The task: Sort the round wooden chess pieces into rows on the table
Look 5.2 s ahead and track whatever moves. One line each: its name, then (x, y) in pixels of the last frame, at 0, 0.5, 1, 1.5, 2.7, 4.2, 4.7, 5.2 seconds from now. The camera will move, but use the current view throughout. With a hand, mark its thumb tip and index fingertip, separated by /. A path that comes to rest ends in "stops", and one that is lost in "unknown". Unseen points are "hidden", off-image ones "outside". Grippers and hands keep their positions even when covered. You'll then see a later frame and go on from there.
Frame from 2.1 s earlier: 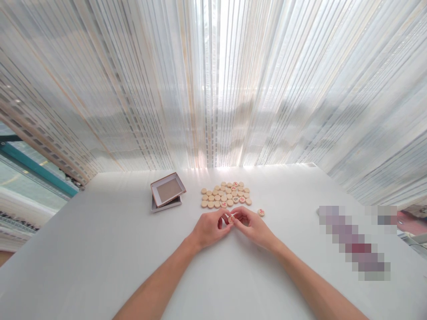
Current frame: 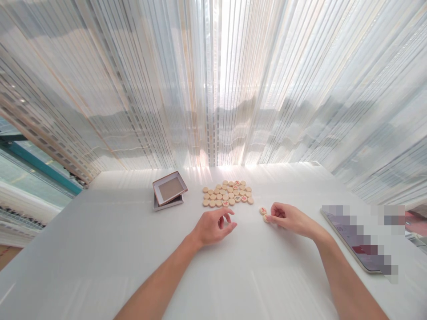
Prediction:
round wooden chess piece with black character: (238, 199) (238, 199) (238, 199) (237, 201) (234, 219) stops
left hand: (233, 225)/(234, 216) (230, 220)/(232, 217) (222, 210)/(226, 208) (224, 212)/(227, 212) (233, 220)/(230, 223) (233, 223)/(234, 215) (231, 223)/(237, 214) (232, 224)/(236, 220)
right hand: (268, 216)/(276, 219) (267, 213)/(276, 219) (248, 208)/(245, 196) (240, 215)/(235, 207) (235, 224)/(229, 216) (237, 216)/(235, 211) (236, 218)/(236, 215) (235, 217)/(236, 217)

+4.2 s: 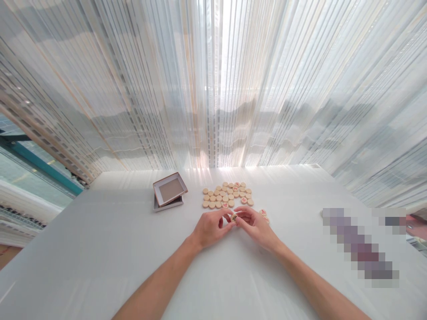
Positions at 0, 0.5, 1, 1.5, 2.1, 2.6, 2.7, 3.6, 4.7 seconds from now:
right hand: (237, 217)/(234, 212) (236, 219)/(235, 216) (235, 218)/(236, 218) (237, 215)/(237, 218) (235, 220)/(239, 220) (236, 217)/(241, 224) (236, 217)/(241, 223) (237, 218)/(240, 220) (235, 220)/(242, 225)

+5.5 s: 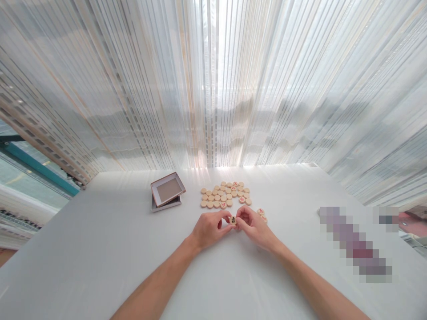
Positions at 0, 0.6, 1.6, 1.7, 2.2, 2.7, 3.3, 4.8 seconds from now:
round wooden chess piece with black character: (233, 220) (233, 220) (235, 216) (234, 216) (234, 217) (249, 206) (267, 228) (267, 229)
left hand: (233, 226)/(231, 221) (231, 226)/(231, 220) (232, 225)/(231, 226) (232, 225)/(230, 225) (231, 223)/(233, 216) (228, 221)/(231, 219) (227, 220)/(231, 219) (225, 216)/(228, 216)
right hand: (236, 217)/(238, 219) (233, 222)/(238, 220) (236, 216)/(240, 218) (236, 216)/(241, 218) (235, 217)/(237, 217) (252, 207)/(250, 205) (269, 228)/(277, 226) (263, 205)/(267, 211)

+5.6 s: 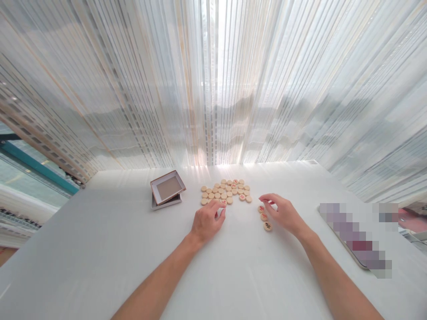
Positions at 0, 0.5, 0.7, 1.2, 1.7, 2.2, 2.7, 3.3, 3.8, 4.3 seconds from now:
right hand: (265, 201)/(260, 201) (261, 204)/(258, 205) (262, 203)/(259, 203) (272, 227)/(263, 210) (269, 224)/(267, 222) (269, 224)/(267, 223) (269, 221)/(266, 220) (267, 219)/(263, 218) (264, 213)/(263, 217) (260, 207)/(259, 207)

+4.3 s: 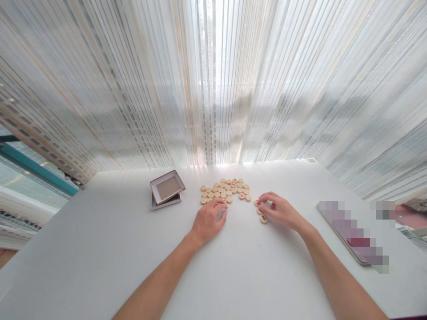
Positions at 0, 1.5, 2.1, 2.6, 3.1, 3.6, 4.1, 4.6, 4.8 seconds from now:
round wooden chess piece with red character: (242, 196) (242, 196) (241, 197) (233, 213) (234, 218) (237, 215) (234, 217) stops
left hand: (223, 212)/(228, 208) (222, 210)/(228, 204) (224, 211)/(229, 206) (224, 211)/(228, 209) (224, 212)/(227, 212) (227, 215)/(229, 214) (230, 217)/(230, 217) stops
right hand: (259, 206)/(258, 206) (262, 203)/(266, 205) (241, 212)/(237, 201) (237, 219)/(231, 214) (235, 223)/(230, 216) (240, 216)/(236, 217) (236, 220)/(231, 217) stops

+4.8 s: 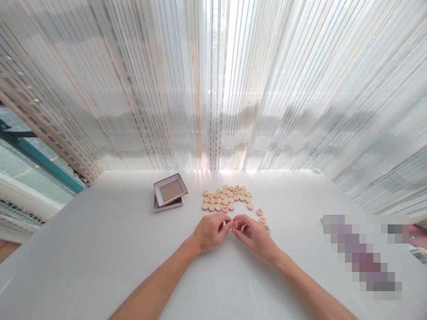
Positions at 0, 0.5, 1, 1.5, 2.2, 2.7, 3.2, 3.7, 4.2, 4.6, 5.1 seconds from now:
left hand: (231, 224)/(231, 227) (229, 226)/(235, 218) (232, 226)/(233, 221) (232, 226)/(233, 220) (231, 226)/(234, 221) stops
right hand: (235, 229)/(233, 225) (237, 226)/(236, 221) (238, 225)/(235, 220) (238, 224)/(236, 222) (237, 223)/(236, 220) (239, 220)/(237, 219) (237, 223)/(238, 221) (240, 220)/(237, 220) (238, 223)/(237, 220) (238, 222)/(238, 224) (240, 220)/(238, 221)

